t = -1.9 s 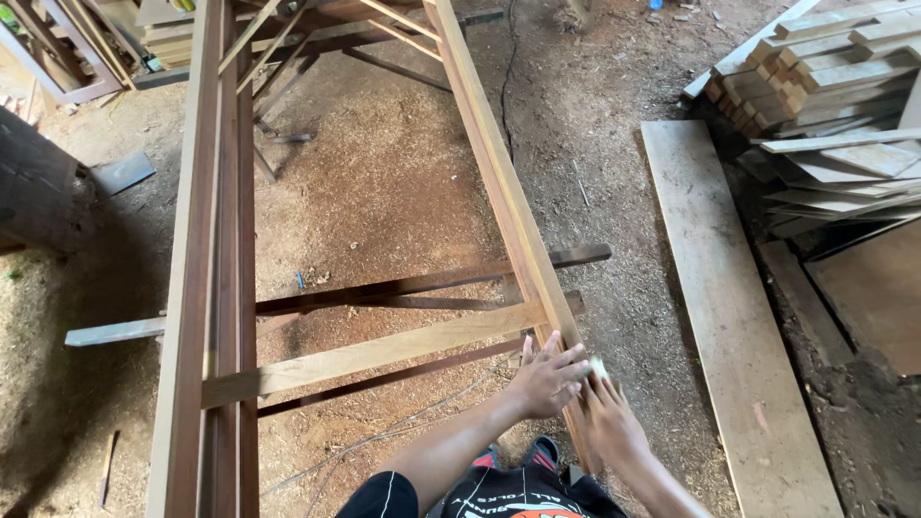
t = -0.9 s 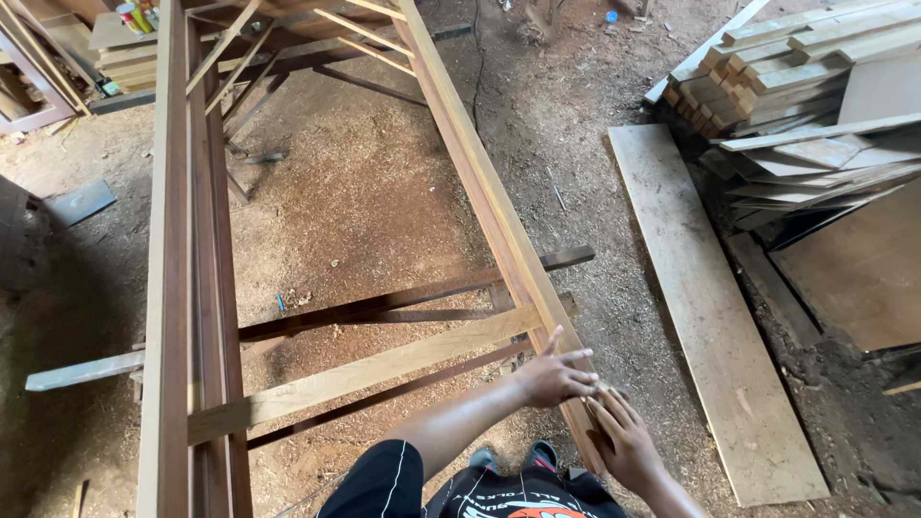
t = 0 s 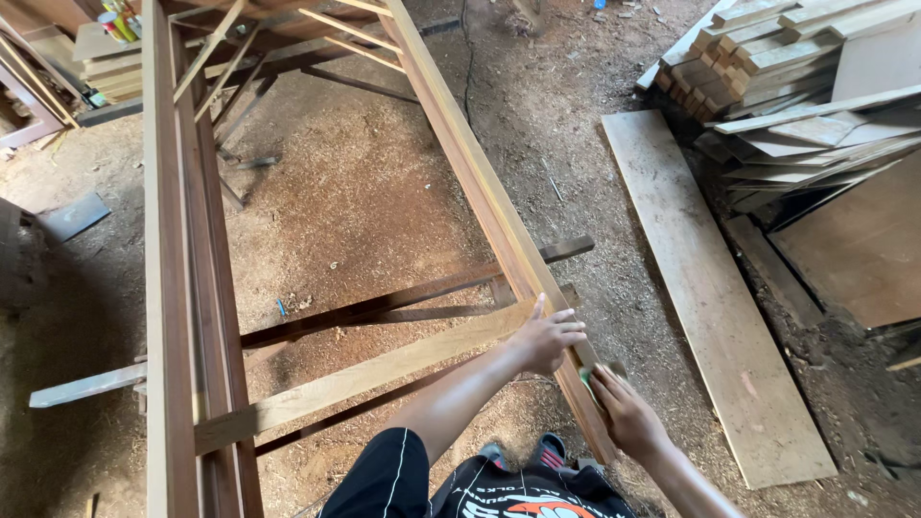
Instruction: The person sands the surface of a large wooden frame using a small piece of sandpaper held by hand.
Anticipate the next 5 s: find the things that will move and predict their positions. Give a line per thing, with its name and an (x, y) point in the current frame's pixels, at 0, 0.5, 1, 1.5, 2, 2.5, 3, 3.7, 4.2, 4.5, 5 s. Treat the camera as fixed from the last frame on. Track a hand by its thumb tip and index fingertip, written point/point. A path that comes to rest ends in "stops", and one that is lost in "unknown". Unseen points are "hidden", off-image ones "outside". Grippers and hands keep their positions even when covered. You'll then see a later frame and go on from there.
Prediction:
small green and white sandpaper: (589, 376) (598, 364) (599, 374) (605, 385) (601, 378) (594, 369) (586, 352) (606, 373) (601, 358) (588, 328) (602, 327)
left hand: (555, 349)/(583, 336) (537, 342)/(565, 309) (527, 338)/(565, 310) (502, 349)/(478, 308) (486, 366)/(470, 318) (489, 368)/(475, 319) (511, 367)/(496, 322) (572, 380)/(563, 364) (581, 405)/(572, 387) (574, 416)/(559, 402) (587, 430)/(578, 418)
right hand: (604, 402)/(594, 374) (584, 386)/(587, 365) (589, 397)/(589, 377) (596, 413)/(595, 388) (597, 406)/(591, 383) (579, 398)/(581, 378) (573, 372)/(575, 352) (629, 403)/(600, 381) (610, 384)/(591, 373) (598, 351)/(580, 339) (611, 348)/(592, 345)

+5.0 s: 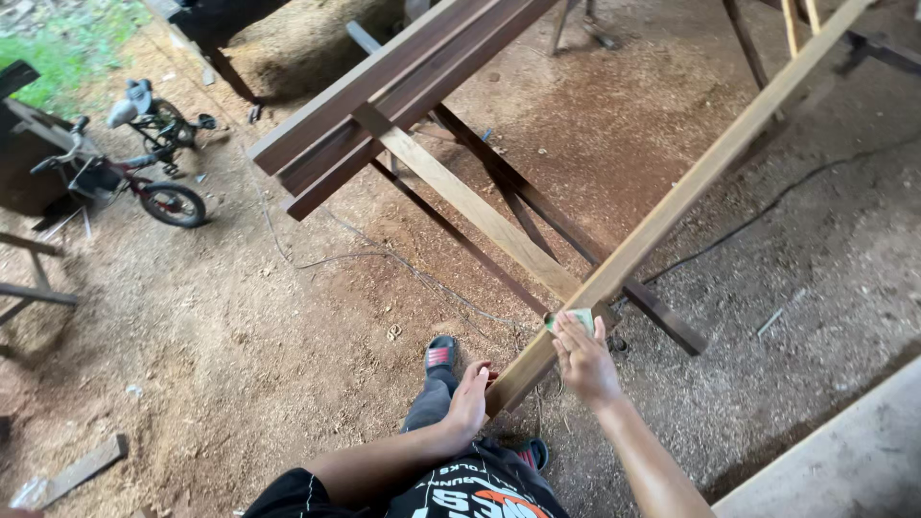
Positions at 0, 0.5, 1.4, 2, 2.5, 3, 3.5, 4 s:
small green and white sandpaper: (571, 321) (580, 301) (556, 343) (552, 346) (578, 330) (625, 341) (577, 332) (610, 285)
left hand: (483, 370)/(492, 363) (480, 366)/(490, 366) (463, 367)/(469, 363) (458, 372)/(465, 374) (461, 370)/(467, 374) (461, 367)/(466, 373) (460, 370)/(469, 378) (467, 363)/(467, 369)
right hand: (554, 336)/(550, 320) (569, 318)/(564, 306) (562, 366)/(550, 362) (560, 370)/(543, 357) (581, 356)/(564, 343) (625, 355)/(618, 350) (577, 353)/(563, 342) (599, 302)/(592, 294)

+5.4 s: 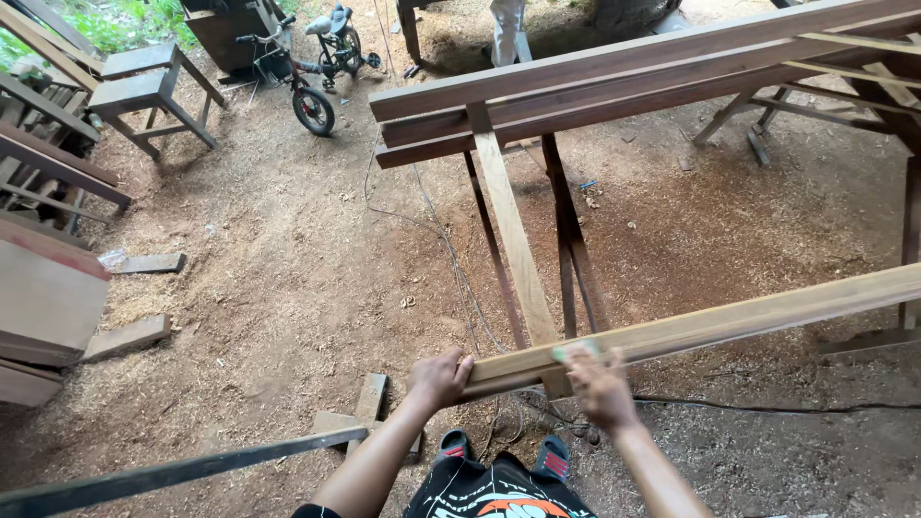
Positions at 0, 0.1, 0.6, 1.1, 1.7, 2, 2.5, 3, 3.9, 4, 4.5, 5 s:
small green and white sandpaper: (576, 351) (625, 339) (637, 341) (664, 333) (692, 319) (644, 330) (648, 327) (657, 323) (780, 291) (755, 300) (779, 286) (819, 286)
left hand: (472, 358)/(459, 358) (472, 358)/(459, 359) (475, 358)/(462, 356) (484, 364)/(461, 355) (481, 359)/(459, 354) (477, 357)/(459, 364) (474, 357)/(461, 353) (477, 358)/(464, 356) (667, 314)/(641, 313) (672, 311)/(645, 304) (661, 311)/(635, 315) (662, 310)/(637, 324)
right hand: (571, 371)/(559, 355) (615, 353)/(608, 338) (629, 360)/(620, 343) (659, 347)/(647, 335) (679, 333)/(669, 323) (630, 348)/(624, 332) (631, 343)/(629, 324) (648, 337)/(643, 325) (763, 296)/(754, 289) (742, 312)/(730, 302) (770, 299)/(752, 290) (795, 289)/(788, 281)

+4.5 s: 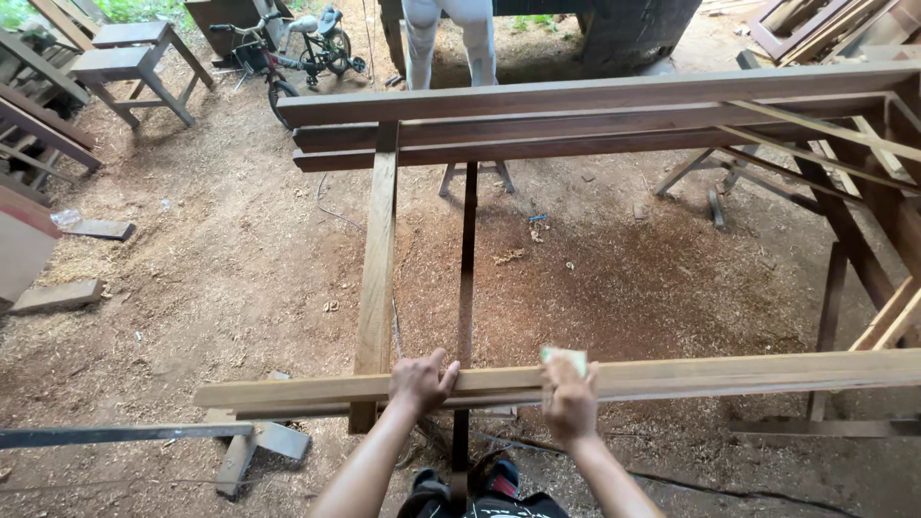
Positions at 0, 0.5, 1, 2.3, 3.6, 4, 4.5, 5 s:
small green and white sandpaper: (564, 360) (610, 366) (647, 377) (702, 364) (813, 360) (810, 359) (857, 359) (915, 348)
left hand: (456, 364)/(440, 363) (453, 364)/(435, 374) (454, 368)/(438, 377) (592, 365)/(565, 356) (601, 368)/(571, 360) (681, 364)/(658, 344) (767, 363)/(753, 340) (831, 366)/(812, 343)
right hand: (549, 371)/(542, 359) (586, 365)/(587, 355) (618, 365)/(624, 355) (686, 381)/(679, 363) (795, 366)/(786, 350) (792, 370)/(779, 354) (844, 373)/(830, 354) (909, 358)/(883, 340)

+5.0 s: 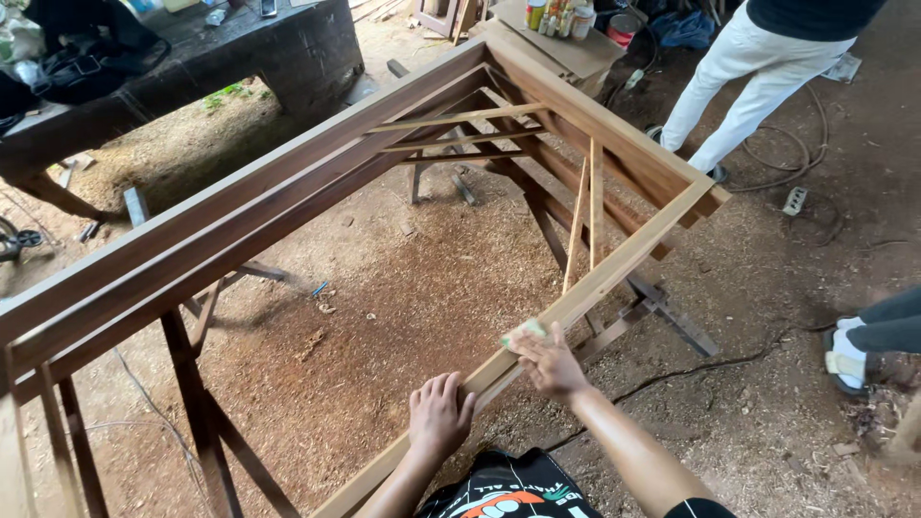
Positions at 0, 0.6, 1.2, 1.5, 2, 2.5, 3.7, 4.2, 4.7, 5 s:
small green and white sandpaper: (522, 335) (557, 323) (566, 306) (530, 329) (544, 311) (573, 284) (635, 247) (635, 246) (636, 243) (647, 219)
left hand: (472, 396)/(456, 377) (476, 395)/(457, 387) (472, 396)/(455, 397) (472, 397)/(456, 396) (471, 386)/(458, 386) (525, 339)/(507, 328) (534, 328)/(521, 337) stops
right hand: (519, 350)/(504, 338) (548, 340)/(535, 327) (547, 316)/(541, 303) (522, 345)/(514, 328) (537, 328)/(523, 316) (568, 301)/(552, 290) (636, 261)/(617, 254) (633, 258)/(617, 249) (628, 256)/(619, 245) (629, 223)/(627, 216)

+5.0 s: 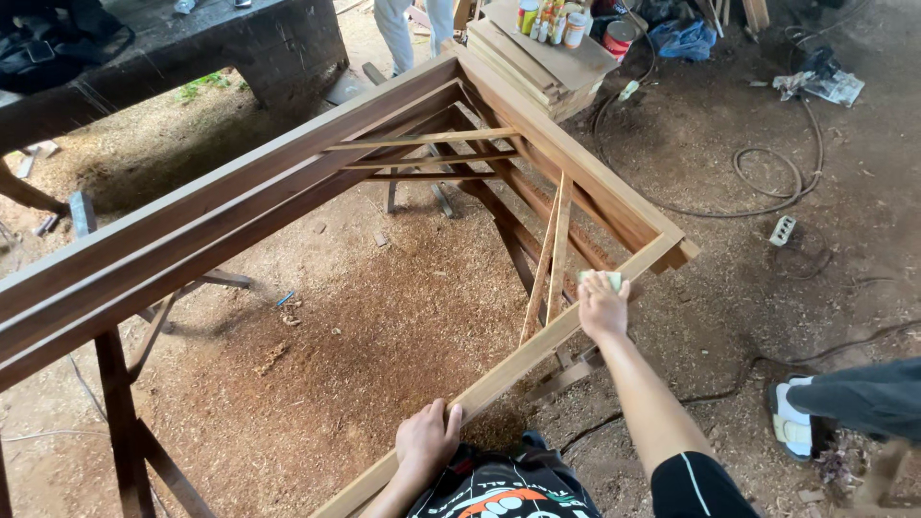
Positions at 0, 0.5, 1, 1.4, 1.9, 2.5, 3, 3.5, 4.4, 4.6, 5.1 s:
small green and white sandpaper: (600, 281) (609, 273) (640, 253) (649, 260) (651, 253) (664, 242) (676, 237) (671, 244) (686, 240) (687, 217) (684, 205)
left hand: (458, 407)/(443, 416) (461, 404)/(445, 406) (562, 324)/(542, 309) (563, 313)/(541, 315) (568, 312)/(547, 318) (582, 317)/(554, 324) (578, 317)/(550, 326) (575, 314)/(550, 327) (578, 314)/(556, 323) (576, 314)/(553, 318) (637, 255)/(613, 249)
right hand: (580, 284)/(580, 274) (592, 277)/(587, 269) (628, 264)/(616, 255) (646, 274)/(631, 265) (652, 266)/(634, 264) (658, 255)/(644, 250) (664, 252)/(654, 241) (656, 255)/(649, 243) (672, 256)/(666, 239) (666, 228)/(659, 213) (672, 220)/(661, 210)

